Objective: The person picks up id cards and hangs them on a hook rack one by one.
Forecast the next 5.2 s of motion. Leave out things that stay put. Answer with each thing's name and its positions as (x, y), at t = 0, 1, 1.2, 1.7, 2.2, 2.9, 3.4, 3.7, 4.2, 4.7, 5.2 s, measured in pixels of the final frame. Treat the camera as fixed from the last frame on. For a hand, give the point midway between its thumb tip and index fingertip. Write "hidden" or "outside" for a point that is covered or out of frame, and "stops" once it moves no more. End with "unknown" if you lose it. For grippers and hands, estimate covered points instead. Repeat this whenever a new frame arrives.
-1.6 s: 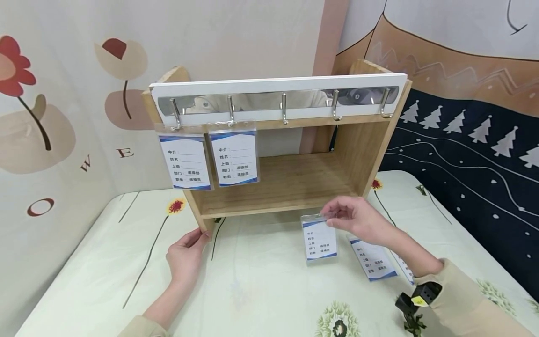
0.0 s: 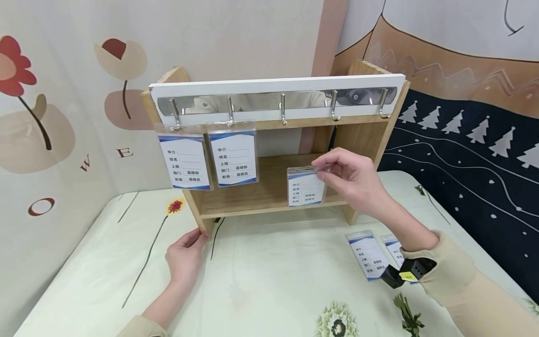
blue and white ID card in clear sleeve: (306, 186) (287, 164) (284, 159) (285, 155) (285, 159) (282, 154) stops
right hand: (310, 171) (292, 140) (290, 133) (289, 125) (287, 125) (296, 135) (326, 160) (332, 181) (342, 218) (353, 234) (360, 234)

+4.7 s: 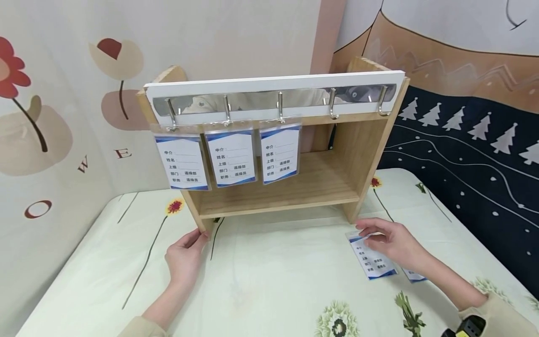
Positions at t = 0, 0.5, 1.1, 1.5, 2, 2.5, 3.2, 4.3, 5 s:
blue and white ID card in clear sleeve: (371, 256) (371, 256) (371, 256) (371, 256) (372, 255) (373, 256) (371, 254) (364, 243) (360, 239)
right hand: (353, 233) (360, 233) (357, 235) (357, 238) (357, 240) (356, 238) (356, 232) (356, 222) (354, 222)

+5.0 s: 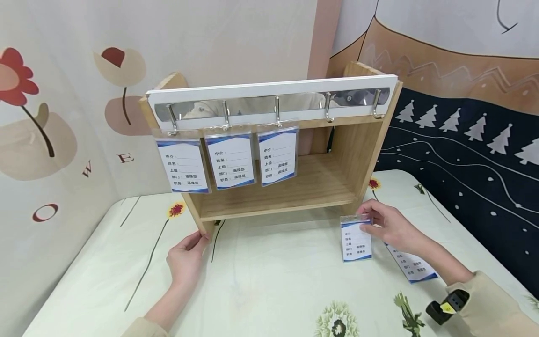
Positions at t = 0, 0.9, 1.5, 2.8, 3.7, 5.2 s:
blue and white ID card in clear sleeve: (356, 239) (351, 225) (350, 205) (339, 159) (332, 155) (326, 149)
right hand: (353, 222) (349, 209) (350, 188) (347, 140) (334, 125) (348, 148)

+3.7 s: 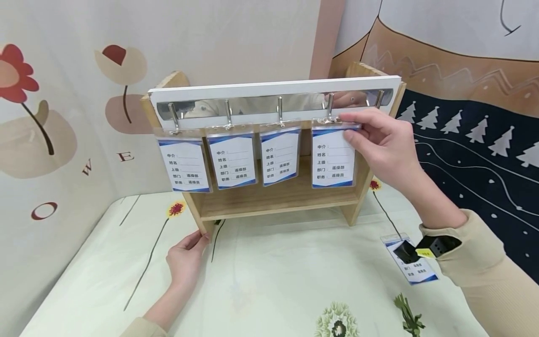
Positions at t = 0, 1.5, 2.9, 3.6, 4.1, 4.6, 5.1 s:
right hand: (337, 126) (350, 149) (388, 218) (391, 235) (392, 240) stops

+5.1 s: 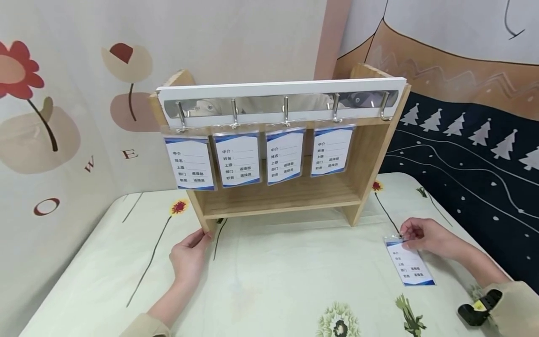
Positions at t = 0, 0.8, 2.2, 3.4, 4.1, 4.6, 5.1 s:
blue and white ID card in clear sleeve: (408, 260) (397, 244) (389, 228) (388, 164) (390, 155) (389, 154) (375, 146)
right hand: (395, 241) (395, 223) (393, 211) (402, 141) (399, 119) (394, 121) (386, 121)

